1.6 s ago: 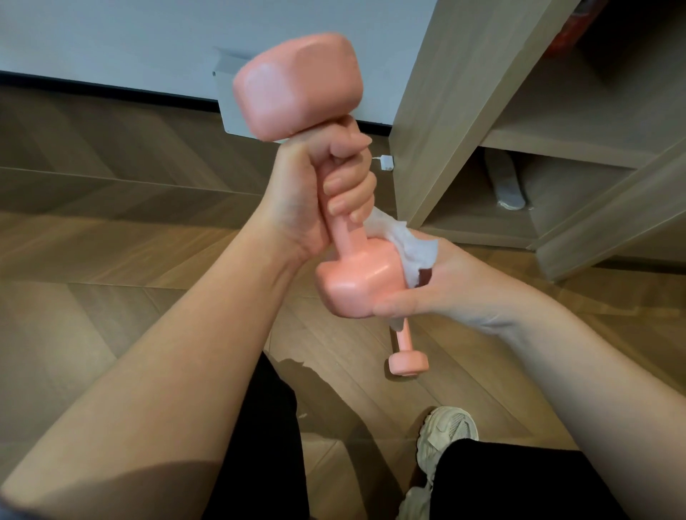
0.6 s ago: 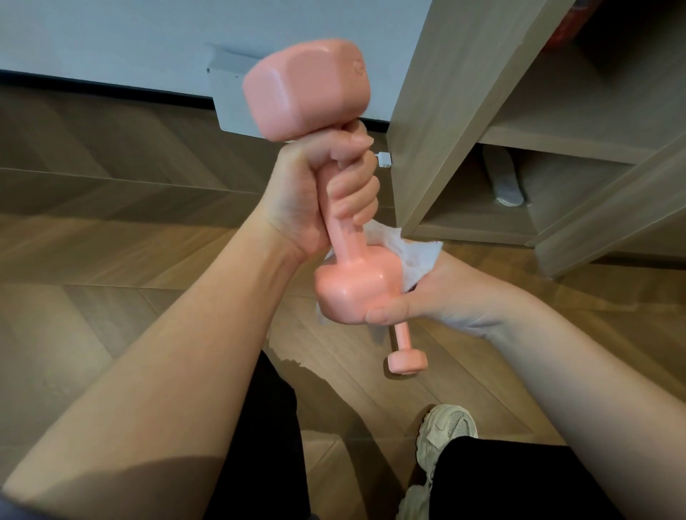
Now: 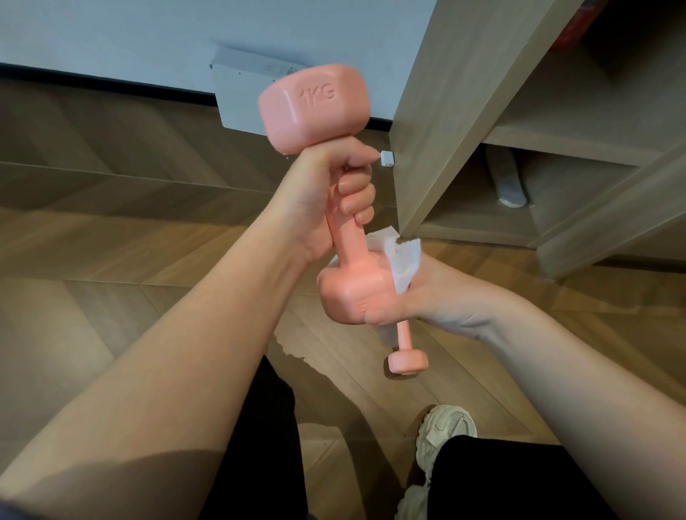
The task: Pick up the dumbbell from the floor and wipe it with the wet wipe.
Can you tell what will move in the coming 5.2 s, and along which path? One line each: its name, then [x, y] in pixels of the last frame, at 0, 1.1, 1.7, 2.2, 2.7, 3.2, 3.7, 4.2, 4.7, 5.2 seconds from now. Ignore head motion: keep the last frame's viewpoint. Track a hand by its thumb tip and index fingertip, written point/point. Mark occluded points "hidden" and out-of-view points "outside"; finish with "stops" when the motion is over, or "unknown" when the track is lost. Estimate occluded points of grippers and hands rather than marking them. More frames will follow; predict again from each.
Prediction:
pink 1 kg dumbbell: [341, 212] [338, 223] [331, 225] [337, 208] [344, 217] [327, 213] [333, 213] [336, 211] [338, 214] [328, 213]
white wet wipe: [399, 257] [390, 280] [388, 271] [401, 258] [386, 264] [382, 265] [376, 251] [376, 247] [379, 254] [369, 253]
left hand: [371, 166]/[342, 170] [370, 177]/[350, 178] [352, 177]/[340, 177] [373, 140]/[355, 163] [376, 164]/[355, 181] [350, 161]/[331, 175] [364, 152]/[364, 168] [370, 154]/[341, 181] [378, 165]/[349, 187] [359, 161]/[336, 182]
right hand: [359, 320]/[344, 279] [352, 333]/[355, 277] [353, 312]/[357, 266] [366, 310]/[362, 262] [373, 302]/[372, 276] [368, 291]/[354, 260] [369, 310]/[343, 256] [365, 314]/[351, 258] [355, 330]/[335, 263] [346, 309]/[338, 254]

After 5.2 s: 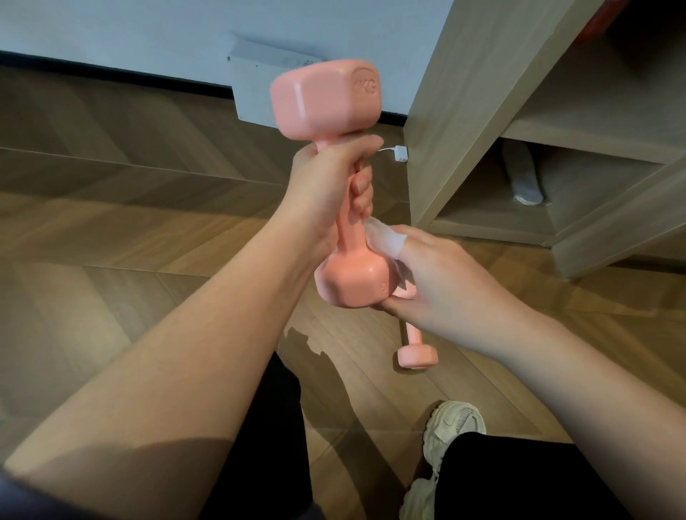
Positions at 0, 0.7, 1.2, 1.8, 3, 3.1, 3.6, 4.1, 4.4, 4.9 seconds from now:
white wet wipe: [386, 241] [401, 235] [389, 239] [381, 254] [395, 243] [383, 231] [381, 234] [404, 241] [385, 231] [379, 232]
left hand: [379, 149]/[356, 169] [382, 125]/[369, 152] [379, 140]/[351, 165] [380, 150]/[358, 170] [380, 132]/[355, 158] [382, 136]/[357, 162] [376, 132]/[357, 153] [374, 128]/[375, 152] [385, 139]/[365, 161] [379, 138]/[360, 152]
right hand: [362, 296]/[355, 242] [371, 298]/[350, 232] [365, 308]/[362, 235] [357, 301]/[372, 269] [377, 280]/[377, 252] [358, 302]/[368, 255] [360, 291]/[377, 247] [388, 283]/[385, 250] [357, 300]/[357, 233] [366, 294]/[393, 264]

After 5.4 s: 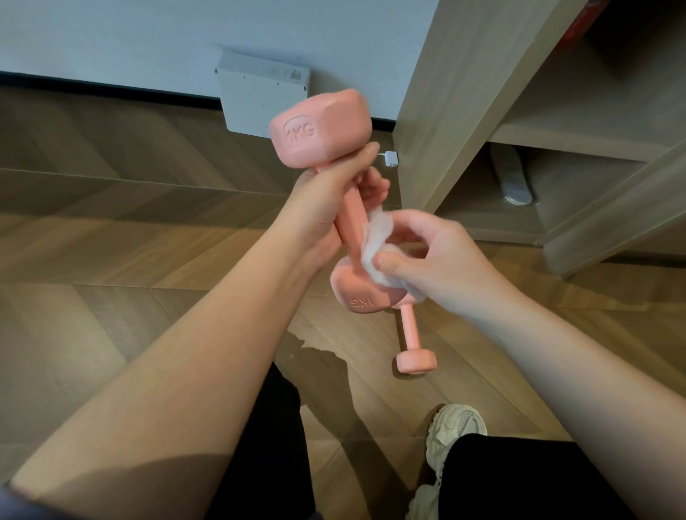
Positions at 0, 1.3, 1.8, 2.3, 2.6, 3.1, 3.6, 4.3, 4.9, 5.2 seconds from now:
pink 1 kg dumbbell: [349, 214] [394, 274] [398, 300] [442, 222] [451, 201] [447, 194] [451, 193] [459, 190] [455, 200] [461, 184]
white wet wipe: [377, 249] [383, 255] [376, 281] [467, 193] [475, 179] [472, 181] [476, 181] [485, 182] [462, 192] [443, 184]
left hand: [378, 153]/[367, 172] [398, 187]/[393, 187] [408, 232]/[391, 213] [372, 227]/[380, 274] [411, 214]/[389, 213] [400, 240]/[380, 167] [410, 209]/[383, 176] [420, 229]/[395, 155] [404, 253]/[406, 175] [429, 240]/[400, 160]
right hand: [370, 254]/[363, 230] [368, 263]/[365, 268] [359, 266]/[354, 272] [451, 170]/[444, 175] [468, 151]/[459, 165] [459, 159]/[452, 169] [467, 155]/[459, 170] [473, 156]/[468, 169] [451, 174]/[437, 179] [424, 175]/[419, 181]

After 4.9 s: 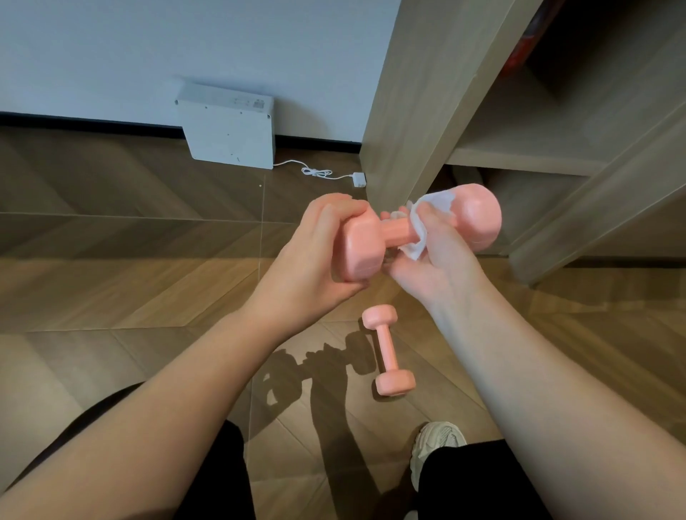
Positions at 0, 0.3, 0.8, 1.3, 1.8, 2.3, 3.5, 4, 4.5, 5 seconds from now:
pink 1 kg dumbbell: [413, 229] [416, 215] [418, 205] [424, 216] [417, 212] [396, 188] [424, 211] [430, 226] [416, 212] [427, 214]
white wet wipe: [420, 220] [401, 214] [389, 210] [406, 214] [400, 205] [382, 194] [397, 194] [404, 197] [432, 187] [443, 182]
left hand: [366, 285]/[362, 210] [389, 273]/[355, 196] [346, 198]/[377, 241] [390, 281]/[369, 193] [393, 264]/[361, 188] [346, 213]/[346, 226] [370, 218]/[358, 217] [382, 287]/[369, 203] [356, 210]/[370, 259] [384, 282]/[364, 201]
right hand: [408, 203]/[395, 208] [382, 207]/[378, 211] [369, 214]/[364, 209] [379, 211]/[378, 212] [371, 214]/[374, 210] [361, 200]/[356, 199] [378, 214]/[383, 217] [392, 215]/[406, 222] [429, 190]/[432, 190] [458, 182]/[441, 194]

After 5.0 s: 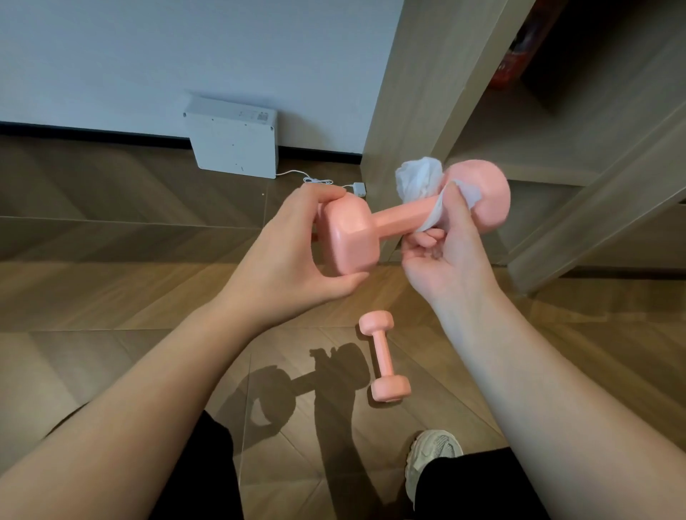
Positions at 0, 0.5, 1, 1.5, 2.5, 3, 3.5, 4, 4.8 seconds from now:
pink 1 kg dumbbell: [412, 215] [413, 203] [419, 197] [417, 197] [415, 212] [418, 195] [407, 192] [424, 201] [423, 187]
white wet wipe: [429, 187] [433, 171] [441, 172] [434, 166] [384, 196] [384, 190] [371, 192] [394, 191] [389, 185]
left hand: [368, 278]/[349, 201] [346, 207]/[366, 241] [372, 246]/[346, 208] [374, 250]/[345, 200] [365, 279]/[350, 193] [344, 201]/[356, 220] [315, 193]/[357, 239] [358, 263]/[343, 177] [337, 197]/[372, 225]
right hand: [442, 187]/[427, 198] [444, 167]/[435, 173] [455, 166]/[444, 168] [451, 163]/[439, 169] [378, 206]/[376, 206] [375, 205]/[370, 192] [369, 218]/[362, 201] [376, 210]/[378, 192] [374, 203]/[374, 196]

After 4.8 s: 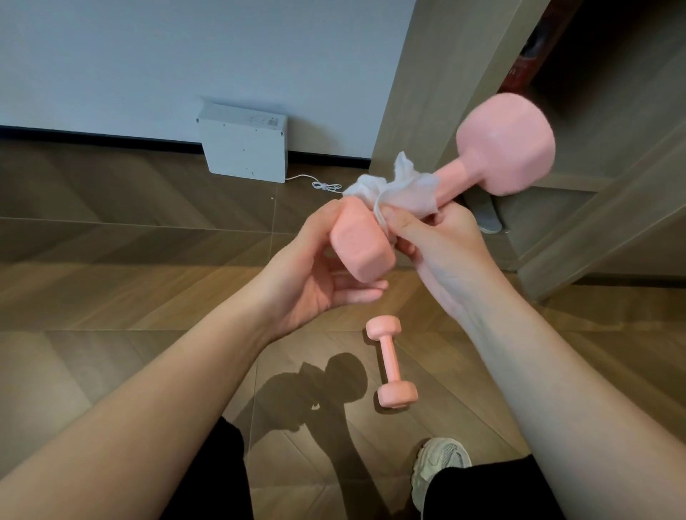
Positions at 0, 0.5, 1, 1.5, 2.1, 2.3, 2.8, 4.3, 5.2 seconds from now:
pink 1 kg dumbbell: [432, 193] [430, 195] [408, 208] [416, 224] [392, 256] [414, 241] [424, 245] [438, 227] [429, 211]
white wet wipe: [398, 191] [401, 190] [400, 192] [418, 200] [391, 231] [419, 215] [431, 226] [452, 208] [409, 208]
left hand: [346, 202]/[380, 230] [339, 197]/[382, 239] [345, 209]/[363, 238] [380, 265]/[367, 227] [378, 301]/[381, 305] [382, 272]/[402, 283] [399, 293]/[371, 225] [377, 225]/[409, 269] [357, 204]/[397, 238]
right hand: [382, 208]/[382, 201] [386, 210]/[391, 202] [398, 195]/[400, 207] [429, 174]/[430, 169] [383, 200]/[379, 202] [411, 183]/[408, 181] [432, 205]/[426, 220] [439, 173]/[450, 183] [358, 214]/[354, 224]

